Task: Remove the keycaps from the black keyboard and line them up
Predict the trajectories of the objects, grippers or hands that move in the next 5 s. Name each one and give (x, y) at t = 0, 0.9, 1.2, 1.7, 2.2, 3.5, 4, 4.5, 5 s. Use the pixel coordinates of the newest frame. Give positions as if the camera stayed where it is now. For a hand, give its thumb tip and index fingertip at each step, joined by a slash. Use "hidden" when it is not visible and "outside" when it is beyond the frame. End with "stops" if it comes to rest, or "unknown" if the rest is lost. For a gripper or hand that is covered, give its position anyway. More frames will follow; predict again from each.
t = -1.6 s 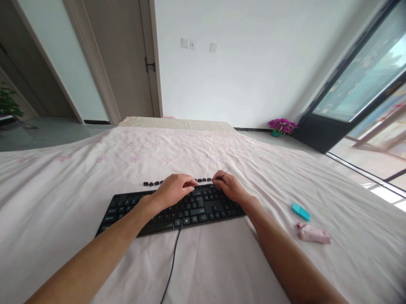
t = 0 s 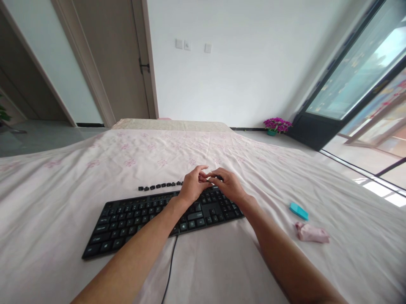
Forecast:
wire keycap puller: (216, 177) (224, 174) (222, 173) (222, 173) (216, 174) (217, 169) (211, 178) (210, 184) (211, 182)
black keycap: (207, 179) (218, 177) (217, 177) (217, 177) hidden (216, 178) stops
left hand: (213, 184)/(209, 169) (131, 162)/(124, 147) unknown
right hand: (211, 178)/(209, 179) (219, 177)/(217, 176) (218, 177)/(216, 176) (218, 176)/(216, 174) (214, 179)/(212, 177) (211, 167)/(211, 172) (207, 180)/(208, 180) (207, 182)/(207, 186) (205, 186)/(204, 191)

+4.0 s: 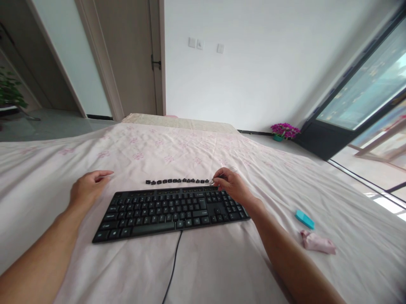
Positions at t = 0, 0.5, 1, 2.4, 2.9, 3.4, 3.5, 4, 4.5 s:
wire keycap puller: (219, 178) (217, 184) (219, 182) (217, 185) (220, 189) (213, 182) (214, 184) (234, 174) (235, 176)
black keycap: hidden hidden hidden hidden hidden (208, 186) (207, 185) (226, 174) (228, 177)
left hand: (110, 177)/(109, 175) (111, 178)/(110, 175) (110, 178)/(110, 175) (208, 195)/(210, 189) (210, 195)/(213, 190) (209, 190)/(207, 170) (212, 189)/(207, 167) (201, 192)/(203, 187) (199, 197)/(203, 194)
right hand: (215, 179)/(215, 179) (215, 181)/(214, 185) (213, 185)/(211, 190) (214, 188)/(212, 191) (218, 189)/(214, 192) (215, 182)/(211, 183) (209, 187)/(208, 187) (227, 173)/(226, 174) (230, 177)/(228, 177)

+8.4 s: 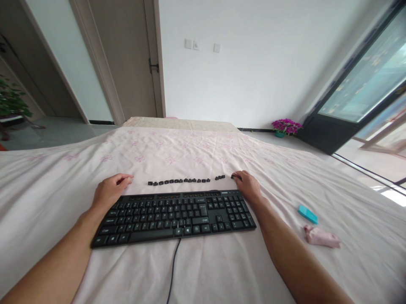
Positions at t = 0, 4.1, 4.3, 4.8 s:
wire keycap puller: (237, 176) (238, 176) (242, 174) (219, 166)
black keycap: (232, 177) (233, 177) (234, 174) (210, 170)
right hand: (236, 178)/(233, 176) (237, 177)/(234, 175) (237, 174)/(236, 173) (215, 169)/(213, 169)

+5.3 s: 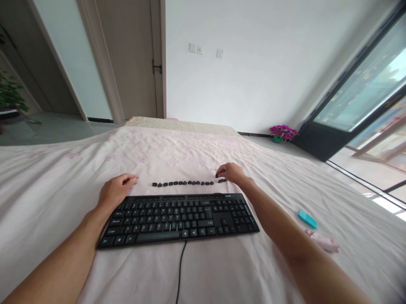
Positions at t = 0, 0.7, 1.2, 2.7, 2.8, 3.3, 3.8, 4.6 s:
wire keycap puller: (223, 171) (224, 172) (235, 168) (226, 185) (226, 185) (228, 191) (229, 191) (221, 184)
left hand: (135, 180)/(135, 179) (135, 180)/(135, 179) (134, 180)/(134, 178) (211, 199)/(216, 194) (211, 199)/(215, 196) (219, 198)/(217, 197) (214, 198)/(217, 192) (214, 194)/(212, 175)
right hand: (220, 175)/(218, 174) (221, 176)/(218, 173) (232, 163)/(225, 172) (223, 185)/(220, 191) (222, 187)/(219, 193) (224, 192)/(221, 197) (226, 191)/(220, 193) (216, 190)/(215, 190)

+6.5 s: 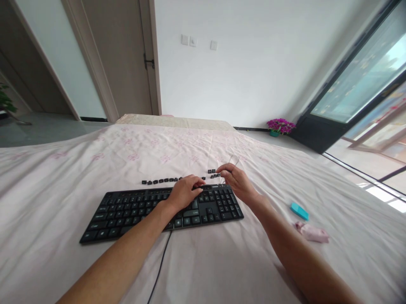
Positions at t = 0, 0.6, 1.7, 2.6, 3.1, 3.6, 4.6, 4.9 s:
wire keycap puller: (231, 171) (217, 180) (224, 186) (216, 178) (230, 167) (226, 166) (231, 165) (220, 176)
black keycap: hidden hidden hidden (208, 183) (223, 170) (219, 171) stops
left hand: (201, 190)/(205, 185) (203, 193)/(206, 188) (215, 193)/(214, 192) (208, 188)/(208, 173) (207, 187)/(210, 180) (206, 187)/(211, 182) (203, 181)/(208, 180) (198, 194)/(201, 190)
right hand: (222, 170)/(218, 173) (211, 187)/(210, 189) (217, 187)/(215, 189) (212, 185)/(211, 185) (227, 169)/(226, 170) (222, 169)/(221, 170) (229, 162)/(221, 170) (213, 181)/(210, 184)

